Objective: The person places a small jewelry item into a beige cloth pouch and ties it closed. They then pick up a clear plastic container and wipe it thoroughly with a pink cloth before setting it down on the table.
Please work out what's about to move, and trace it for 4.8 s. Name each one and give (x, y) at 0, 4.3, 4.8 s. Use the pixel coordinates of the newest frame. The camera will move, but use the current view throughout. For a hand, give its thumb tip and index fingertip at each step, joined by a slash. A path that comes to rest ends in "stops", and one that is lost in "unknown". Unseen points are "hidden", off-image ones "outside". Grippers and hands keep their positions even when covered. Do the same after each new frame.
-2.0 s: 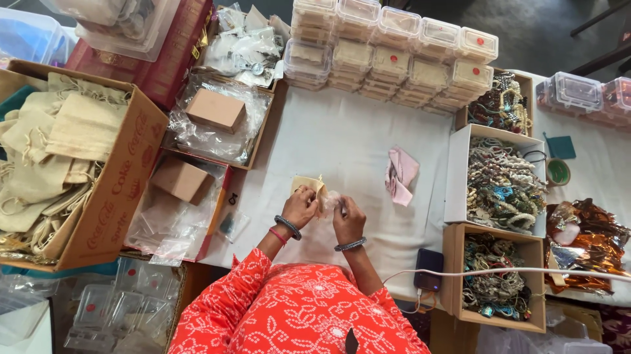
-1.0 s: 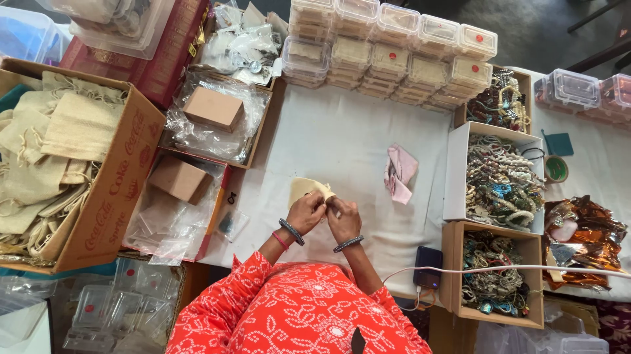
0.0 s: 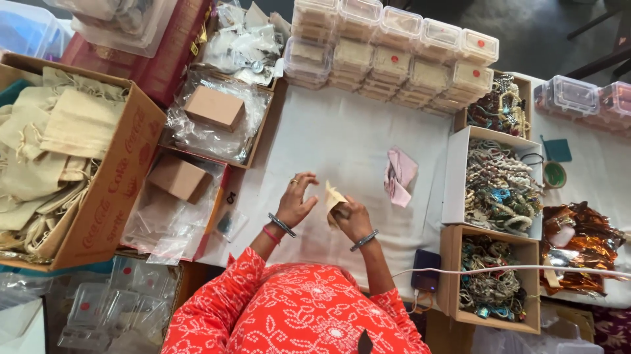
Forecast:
beige drawstring pouch: (334, 203) (392, 147) (392, 147)
right hand: (335, 212)/(335, 207) (397, 201)/(410, 192) (349, 200)/(370, 185)

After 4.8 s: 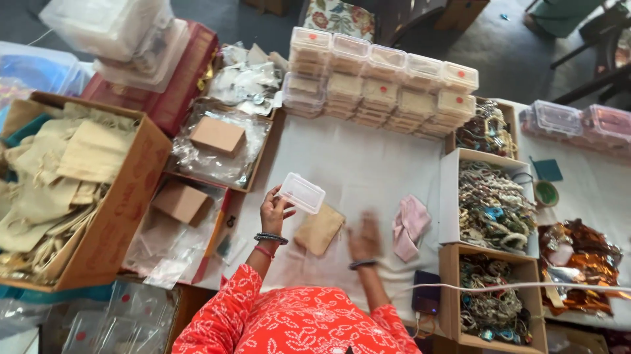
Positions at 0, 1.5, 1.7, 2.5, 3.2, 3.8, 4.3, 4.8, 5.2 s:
clear hinged plastic container: (302, 194) (339, 209) (338, 211) (337, 211) (346, 213) (337, 220) (339, 212) (332, 231) (313, 213)
pink cloth: (410, 227) (347, 208) (342, 207) (330, 212) (396, 237) (396, 237) (396, 237) (396, 237) (389, 228)
left hand: (286, 195)/(282, 184) (329, 234)/(321, 192) (323, 230)/(318, 192) (322, 231)/(315, 190) (334, 229)/(336, 202) (330, 221)/(334, 215) (309, 208)/(320, 201) (322, 215)/(332, 217) (304, 207)/(293, 197)
right hand: (349, 226)/(368, 210) (349, 219)/(350, 208) (326, 219)/(328, 205) (328, 225)/(321, 212) (357, 219)/(369, 212) (340, 220)/(350, 204) (355, 223)/(354, 216) (358, 221)/(358, 214) (381, 238)/(393, 222)

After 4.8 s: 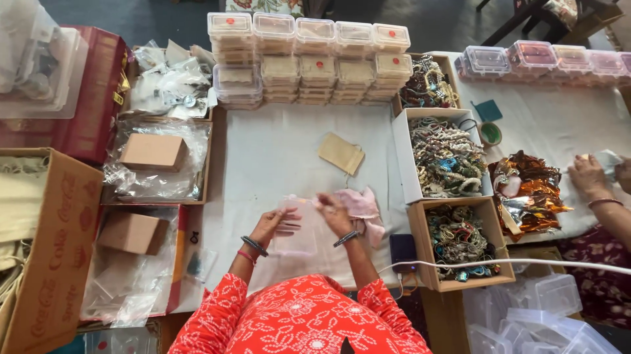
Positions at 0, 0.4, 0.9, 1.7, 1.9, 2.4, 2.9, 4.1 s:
clear hinged plastic container: (294, 224) (274, 208) (268, 207) stops
pink cloth: (362, 211) (353, 204) (353, 198) (317, 234) (314, 230) (321, 209) (343, 211) (330, 206)
left hand: (283, 209)/(294, 207) (265, 203)/(251, 195) (295, 204)/(281, 181) (331, 212)/(316, 218) (330, 196)/(328, 207) (285, 178)/(293, 180) (321, 237)/(322, 223) (240, 211)/(238, 206)
right hand: (321, 205)/(320, 198) (347, 216)/(355, 198) (366, 185)/(365, 181) (372, 189)/(385, 171) (333, 218)/(340, 191) (344, 197)/(342, 194) (372, 198)/(376, 196) (323, 223)/(332, 205)

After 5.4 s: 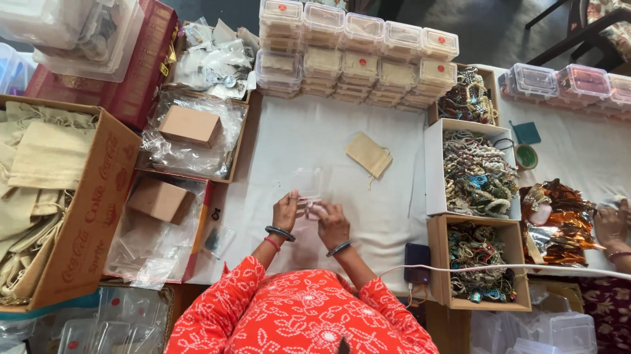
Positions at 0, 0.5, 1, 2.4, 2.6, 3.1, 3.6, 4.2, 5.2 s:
clear hinged plastic container: (307, 195) (317, 192) (313, 194) (315, 195) (315, 197) (306, 193) (313, 187) (323, 185) (316, 183)
pink cloth: (315, 210) (331, 192) (313, 204) (324, 192) (324, 199) (332, 194) (311, 207) (316, 201) (305, 216)
left hand: (296, 190)/(304, 197) (314, 203)/(312, 185) (316, 218)/(312, 189) (302, 214)/(307, 194) (304, 214)/(308, 195) (298, 199)/(298, 183) (301, 189)/(307, 184) (309, 188)/(314, 183) (302, 180)/(310, 176)
right hand: (316, 220)/(306, 213) (334, 196)/(335, 183) (323, 205)/(318, 193) (325, 200)/(319, 187) (330, 204)/(323, 192) (338, 197)/(338, 185) (310, 217)/(303, 207) (316, 210)/(311, 199) (310, 217)/(304, 204)

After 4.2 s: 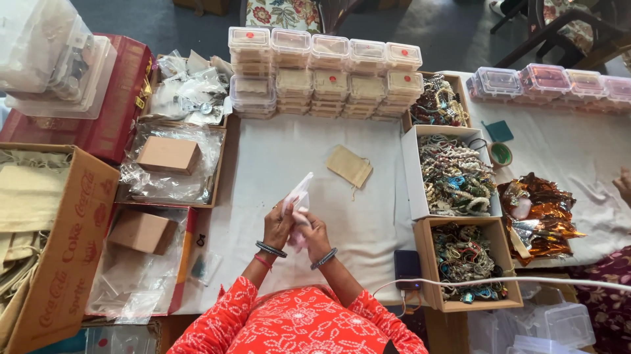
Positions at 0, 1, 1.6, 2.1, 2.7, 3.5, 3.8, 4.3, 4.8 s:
clear hinged plastic container: (298, 199) (292, 196) (291, 193) (273, 199) (291, 203) (300, 212) (292, 212) (286, 200) (290, 202)
pink cloth: (299, 215) (289, 231) (298, 233) (293, 226) (322, 213) (329, 232) (334, 216) (315, 224) (302, 223)
left hand: (290, 203)/(295, 198) (283, 196)/(291, 191) (281, 195)/(287, 189) (254, 200)/(266, 194) (272, 196)/(282, 198) (286, 196)/(297, 195) (275, 196)/(286, 200) (268, 202)/(278, 199) (285, 211)/(291, 204)
right hand: (299, 224)/(294, 214) (294, 231)/(287, 219) (301, 225)/(296, 220) (298, 233)/(296, 213) (330, 217)/(331, 202) (331, 218)/(328, 210) (345, 217)/(343, 204) (321, 235)/(316, 220) (304, 235)/(298, 221)

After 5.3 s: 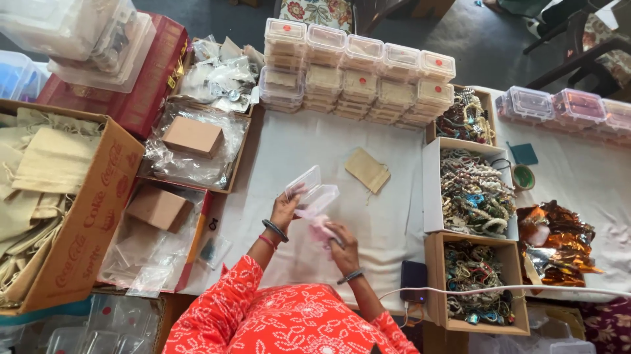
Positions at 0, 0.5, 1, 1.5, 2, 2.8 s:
clear hinged plastic container: (312, 193) (320, 204) (317, 199) (317, 203) (305, 192) (304, 196)
pink cloth: (320, 229) (332, 204) (318, 211) (320, 213) (324, 216) (309, 218)
left hand: (299, 195)/(303, 185) (311, 203)/(321, 201) (306, 199)/(315, 200) (310, 201)/(313, 196) (283, 188)/(301, 182) (283, 192)/(299, 187)
right hand: (337, 237)/(333, 220) (332, 213)/(340, 194) (324, 219)/(320, 200) (324, 218)/(320, 206) (336, 223)/(328, 208) (312, 219)/(311, 212)

